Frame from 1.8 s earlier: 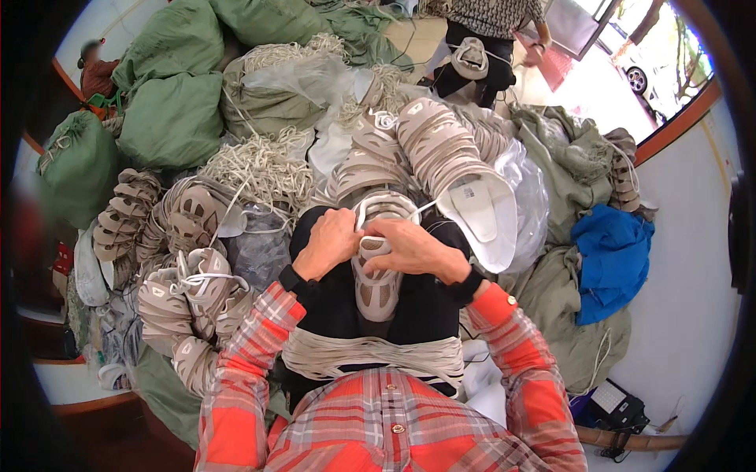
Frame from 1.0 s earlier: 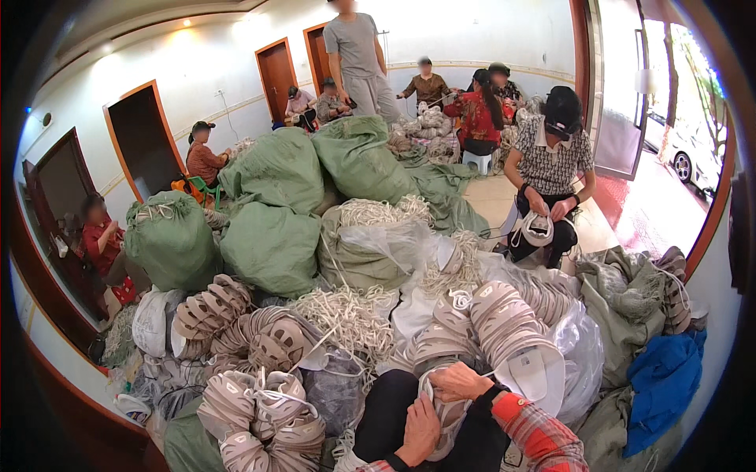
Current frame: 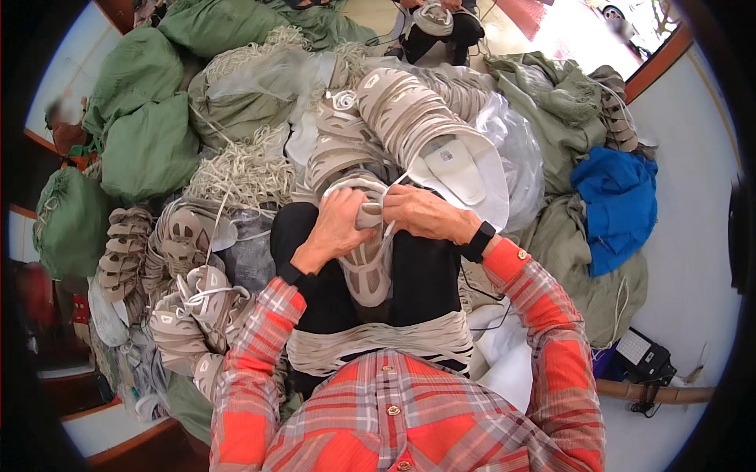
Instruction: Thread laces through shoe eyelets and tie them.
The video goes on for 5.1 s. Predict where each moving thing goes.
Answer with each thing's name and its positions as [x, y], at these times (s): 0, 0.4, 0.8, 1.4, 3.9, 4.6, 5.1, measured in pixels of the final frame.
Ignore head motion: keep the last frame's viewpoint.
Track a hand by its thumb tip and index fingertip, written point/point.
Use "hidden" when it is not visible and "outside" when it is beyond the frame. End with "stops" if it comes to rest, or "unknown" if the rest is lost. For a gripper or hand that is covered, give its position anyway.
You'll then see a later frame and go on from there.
cream flat shoelace: hidden hidden hidden hidden [373, 323] [370, 274] [364, 266]
left hand: [372, 232]/[365, 206] [363, 221]/[365, 189] [346, 215]/[343, 196] [339, 251]/[331, 232] unknown
right hand: [398, 230]/[396, 223] [385, 210]/[384, 187] [402, 245]/[400, 238] [403, 300]/[400, 293] [557, 258]/[556, 251] [381, 266]/[385, 266] [381, 269]/[378, 263]

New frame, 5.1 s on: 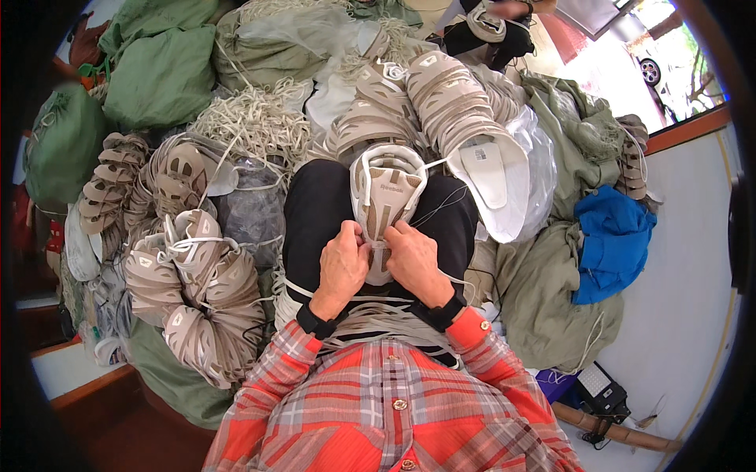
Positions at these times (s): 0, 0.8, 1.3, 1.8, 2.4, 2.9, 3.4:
left hand: [368, 243]/[358, 233] [367, 243]/[360, 232] [367, 245]/[361, 233] [370, 246]/[367, 232] [288, 223]/[293, 216] [71, 210]/[67, 184] [161, 221]/[169, 207]
right hand: [393, 250]/[391, 242] [399, 253]/[396, 235] [401, 245]/[404, 238] [391, 245]/[394, 241] [433, 281]/[432, 261] [585, 326]/[577, 290] [527, 290]/[520, 278]

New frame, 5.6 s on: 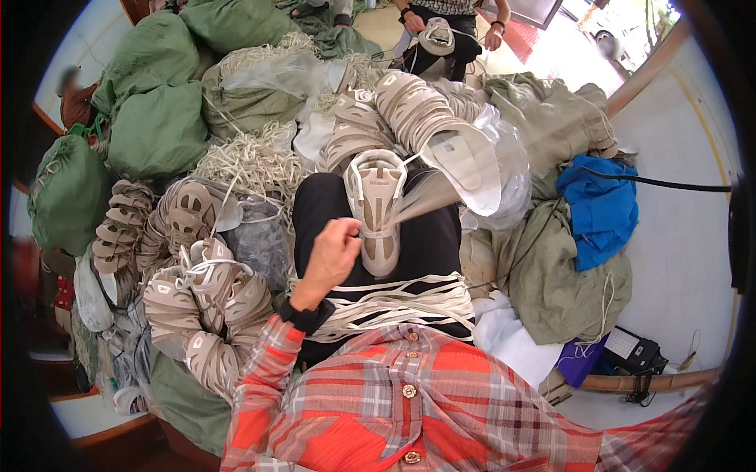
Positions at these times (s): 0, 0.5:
left hand: [356, 234]/[355, 221] [377, 235]/[372, 235]

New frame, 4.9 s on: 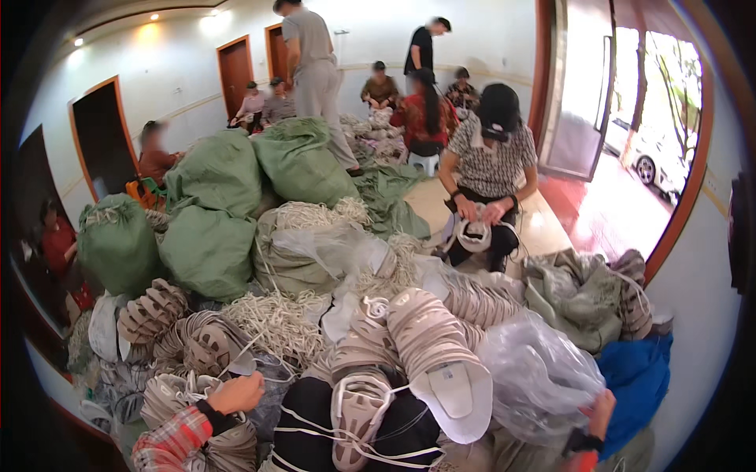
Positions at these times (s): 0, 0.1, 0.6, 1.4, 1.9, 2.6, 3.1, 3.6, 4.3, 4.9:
clear plastic bag: [541, 378] [589, 399] [539, 307] [320, 67] hidden hidden hidden hidden hidden hidden
left hand: [258, 395]/[256, 390] [282, 378]/[280, 372] [300, 376]/[299, 374] [296, 380]/[295, 379] [280, 394]/[279, 393] [345, 426]/[348, 423] [229, 312]/[227, 314] [242, 329]/[247, 318] [337, 403]/[330, 398] [274, 323]/[277, 328]
right hand: [597, 391]/[597, 388] [660, 421]/[661, 415] unknown

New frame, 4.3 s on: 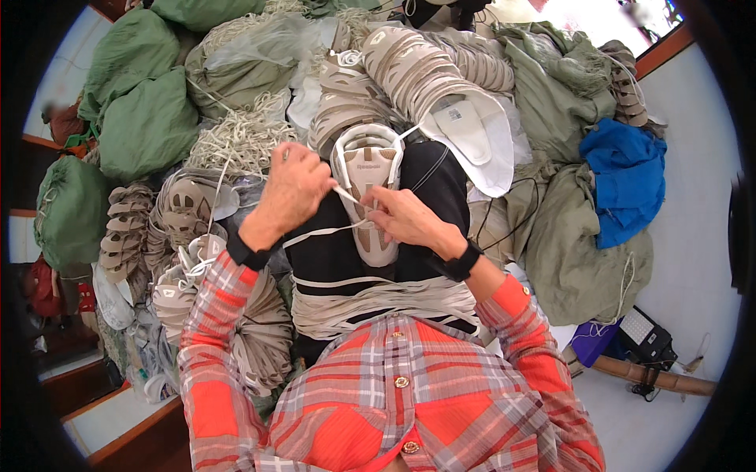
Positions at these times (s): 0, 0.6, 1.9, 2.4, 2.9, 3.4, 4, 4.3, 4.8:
cream flat shoelace: [363, 212] [361, 214] [363, 242] [367, 222] [368, 216] [365, 215] [366, 222] [370, 226] [372, 225]
left hand: [332, 182]/[321, 180] [216, 128]/[222, 131] [140, 332]/[139, 332] [222, 229]/[226, 215] [353, 226]/[349, 234] [351, 225]/[348, 232] [358, 232]/[355, 237] [362, 235]/[358, 238] [366, 232]/[360, 237]
right hand: [373, 213]/[369, 209] [368, 206]/[374, 204] [420, 213]/[435, 218] [380, 253]/[378, 250] [374, 225]/[368, 217] [372, 224]/[366, 219] [374, 223]/[364, 217] [375, 216]/[372, 220] [370, 214]/[371, 208]

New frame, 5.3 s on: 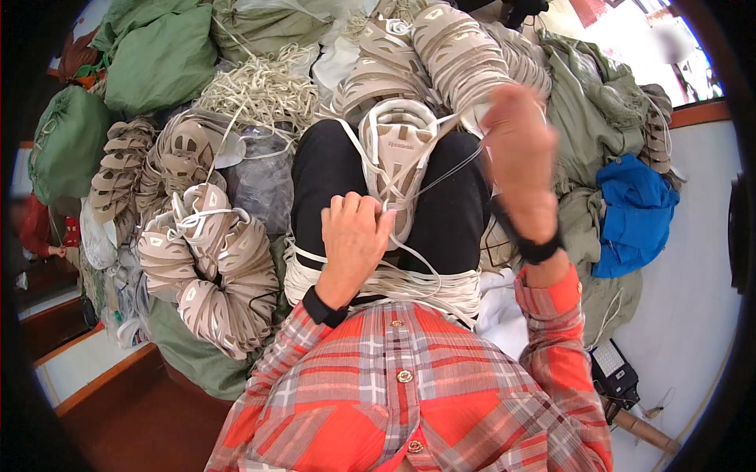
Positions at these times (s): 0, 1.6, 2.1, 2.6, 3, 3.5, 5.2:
cream flat shoelace: [393, 198] [402, 202] [394, 202] [405, 204] [406, 203] [409, 203] [344, 183]
left hand: [386, 211]/[376, 209] [372, 192]/[389, 181] [360, 203]/[364, 198] [398, 194]/[404, 190] [396, 196]/[407, 190] [402, 188]/[402, 182] [68, 146]/[75, 127]

